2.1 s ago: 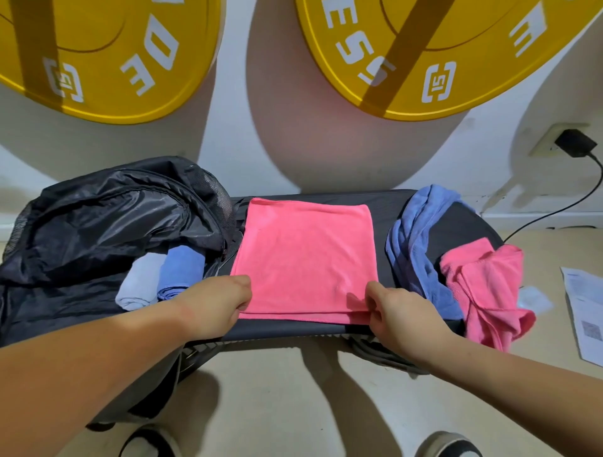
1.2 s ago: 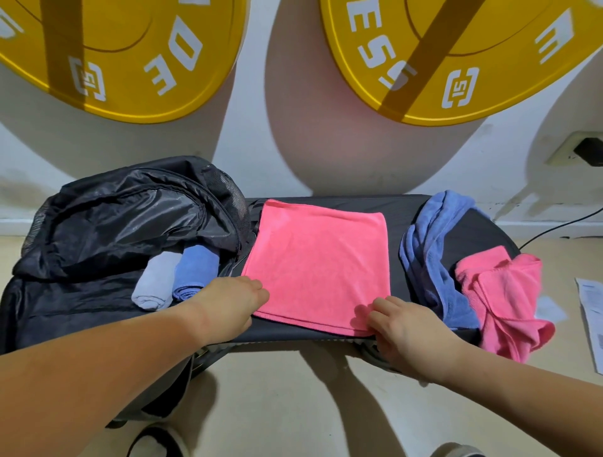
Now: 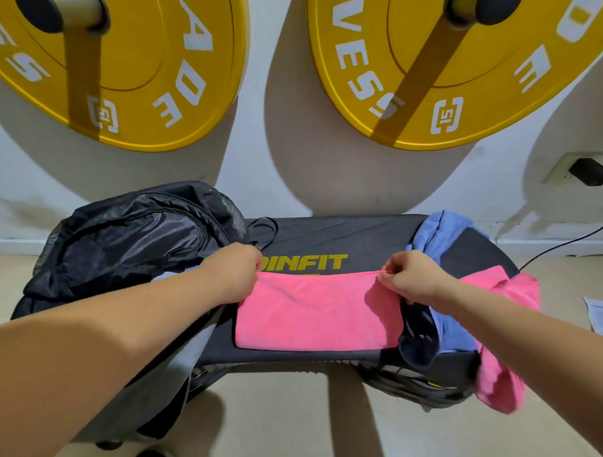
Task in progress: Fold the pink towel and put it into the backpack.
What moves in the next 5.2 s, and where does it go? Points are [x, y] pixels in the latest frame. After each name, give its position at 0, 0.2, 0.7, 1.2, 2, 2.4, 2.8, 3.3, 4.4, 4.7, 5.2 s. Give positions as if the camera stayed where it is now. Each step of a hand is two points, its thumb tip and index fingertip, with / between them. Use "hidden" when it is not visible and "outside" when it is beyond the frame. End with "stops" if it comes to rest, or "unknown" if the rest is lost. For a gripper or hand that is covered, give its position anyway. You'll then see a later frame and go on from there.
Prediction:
pink towel: [318, 311] [317, 310] [319, 311] [324, 293] [338, 278] [330, 286] [326, 287] [323, 283] stops
left hand: [248, 272]/[249, 277] [247, 267]/[255, 273] [256, 283]/[271, 272] [269, 234]/[275, 231] [317, 314]/[309, 283] [305, 328]/[302, 321] [305, 345]/[303, 339] [288, 325]/[291, 323] [287, 322]/[295, 323] [287, 319]/[284, 313] [296, 325]/[297, 321]
right hand: [382, 276]/[387, 281] [379, 273]/[377, 278] [362, 280]/[366, 276] [370, 293]/[372, 294] [369, 308]/[382, 329] [346, 318]/[361, 323] [344, 369]/[345, 340] [349, 324]/[349, 330] [357, 318]/[346, 316] [352, 312]/[359, 312] [345, 326]/[349, 320]

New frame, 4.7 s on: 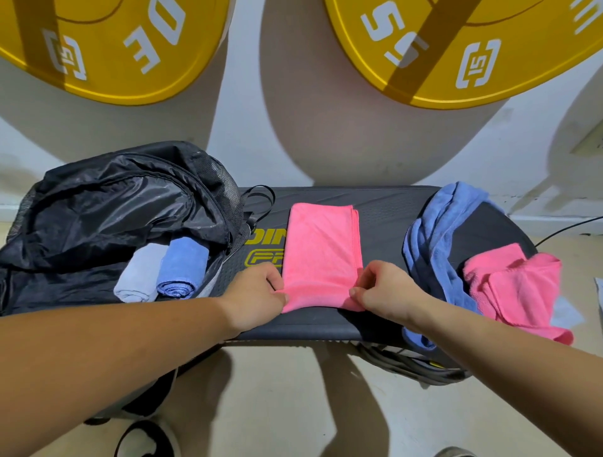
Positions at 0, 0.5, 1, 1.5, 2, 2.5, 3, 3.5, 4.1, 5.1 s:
pink towel: [323, 257] [323, 255] [322, 268] [322, 263] [316, 274] [316, 269] [314, 278] [313, 278] [318, 290] [242, 262]
left hand: [283, 296]/[280, 290] [293, 304]/[293, 300] [285, 294]/[281, 295] [298, 306]/[300, 297] [289, 288]/[289, 290] [291, 304]/[299, 290] [291, 282]/[297, 280] [290, 286]/[299, 267] [291, 296]/[294, 289] [220, 273]/[229, 268]
right hand: [354, 290]/[361, 290] [346, 305]/[350, 299] [345, 287]/[354, 291] [337, 313]/[340, 302] [345, 282]/[346, 283] [346, 306]/[343, 286] [335, 272]/[343, 271] [338, 282]/[337, 264] [341, 278]/[341, 272] [264, 236]/[254, 228]

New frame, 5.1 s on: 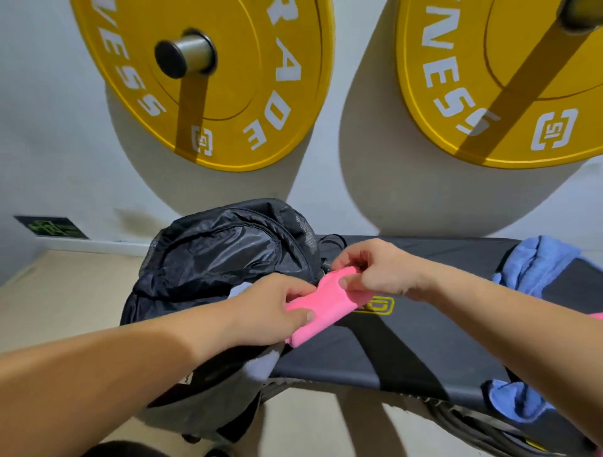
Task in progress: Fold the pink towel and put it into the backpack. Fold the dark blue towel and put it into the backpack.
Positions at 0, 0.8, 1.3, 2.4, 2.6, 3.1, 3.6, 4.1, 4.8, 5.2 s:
pink towel: [325, 305] [188, 317] [204, 313] [206, 308] stops
dark blue towel: [528, 283] [528, 283] [528, 283] [508, 320] [515, 324] [445, 351] [420, 377] [421, 356] [403, 345] [383, 332]
left hand: [309, 313]/[315, 310] [179, 324]/[181, 331] [196, 312]/[188, 325] [450, 328]/[450, 337] [434, 318]/[434, 328] [411, 300]/[432, 271] [377, 340]/[352, 329] [343, 287]/[345, 298] [373, 253]/[385, 261] [307, 263]/[305, 267]
right hand: [345, 283]/[335, 274] [241, 269]/[253, 270] [243, 271]/[247, 262] [508, 316]/[522, 324] [517, 276]/[516, 285] [408, 267]/[419, 286] [559, 258]/[572, 277] [538, 267]/[548, 292] [501, 314]/[487, 312] [505, 282]/[504, 300]

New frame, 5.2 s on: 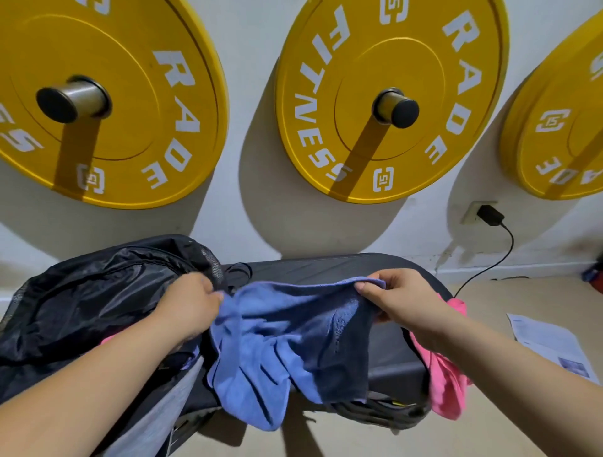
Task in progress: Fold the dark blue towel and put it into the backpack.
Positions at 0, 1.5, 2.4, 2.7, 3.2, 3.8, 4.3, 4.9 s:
dark blue towel: [290, 344] [303, 368] [295, 354] [272, 361] [287, 334] [280, 338] [293, 327] [306, 326]
left hand: [217, 293]/[215, 297] [299, 304]/[310, 307] [285, 290]/[291, 294] [264, 264]/[271, 268] [227, 254]/[231, 257] [203, 257]/[208, 259] [212, 254]/[215, 256] [224, 254]/[225, 256]
right hand: [358, 287]/[359, 299] [308, 300]/[311, 313] [302, 307]/[293, 278] [298, 341]/[308, 341] [366, 326]/[361, 333] [363, 335]/[359, 322] [394, 285]/[391, 281] [412, 260]/[402, 249]

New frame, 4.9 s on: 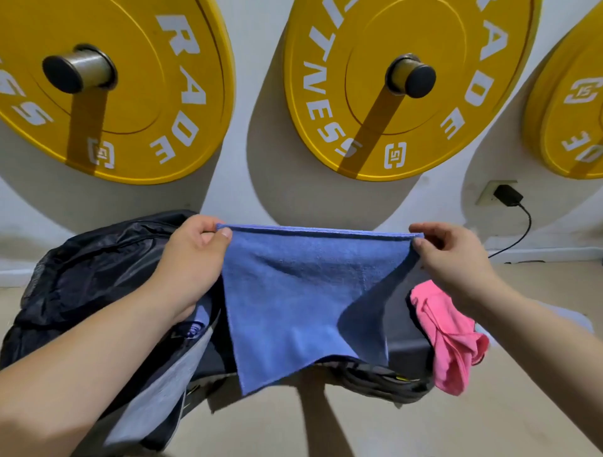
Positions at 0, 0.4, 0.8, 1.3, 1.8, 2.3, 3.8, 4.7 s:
dark blue towel: [309, 297] [318, 234] [318, 311] [315, 324] [317, 321] [317, 321] [296, 297] [289, 286]
left hand: [229, 226]/[231, 229] [221, 201]/[224, 192] [227, 304]/[232, 306] [234, 313]/[235, 318] [261, 281]/[263, 279] [266, 299]/[261, 288] [269, 309]/[266, 303] [260, 324]/[262, 324]
right hand: [420, 237]/[410, 226] [426, 202]/[418, 194] [419, 314]/[409, 313] [407, 320]/[399, 321] [386, 298]/[380, 296] [365, 300]/[369, 299] [326, 331]/[339, 346] [300, 342]/[294, 326]

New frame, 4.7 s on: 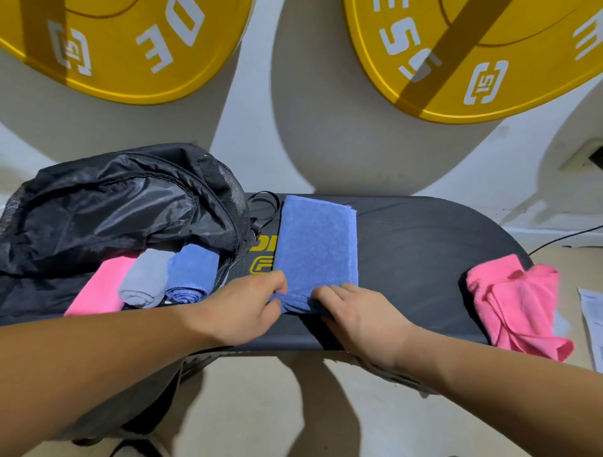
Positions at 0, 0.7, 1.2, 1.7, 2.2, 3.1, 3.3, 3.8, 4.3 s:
dark blue towel: [317, 254] [313, 266] [315, 264] [313, 266] [315, 263] [310, 266] [310, 265] [310, 279] [311, 280]
left hand: [277, 299]/[279, 300] [275, 312]/[284, 314] [279, 313]/[295, 309] [274, 302]/[284, 304] [283, 306]/[294, 296] [285, 316]/[288, 300] [284, 295]/[293, 285] [290, 296]/[292, 296] [288, 292]/[294, 282]
right hand: [325, 325]/[319, 305] [333, 305]/[336, 304] [343, 329]/[337, 321] [341, 296]/[345, 294] [338, 309]/[339, 304] [340, 312]/[349, 299] [341, 297]/[344, 289] [337, 278]/[336, 276] [329, 289]/[327, 271]

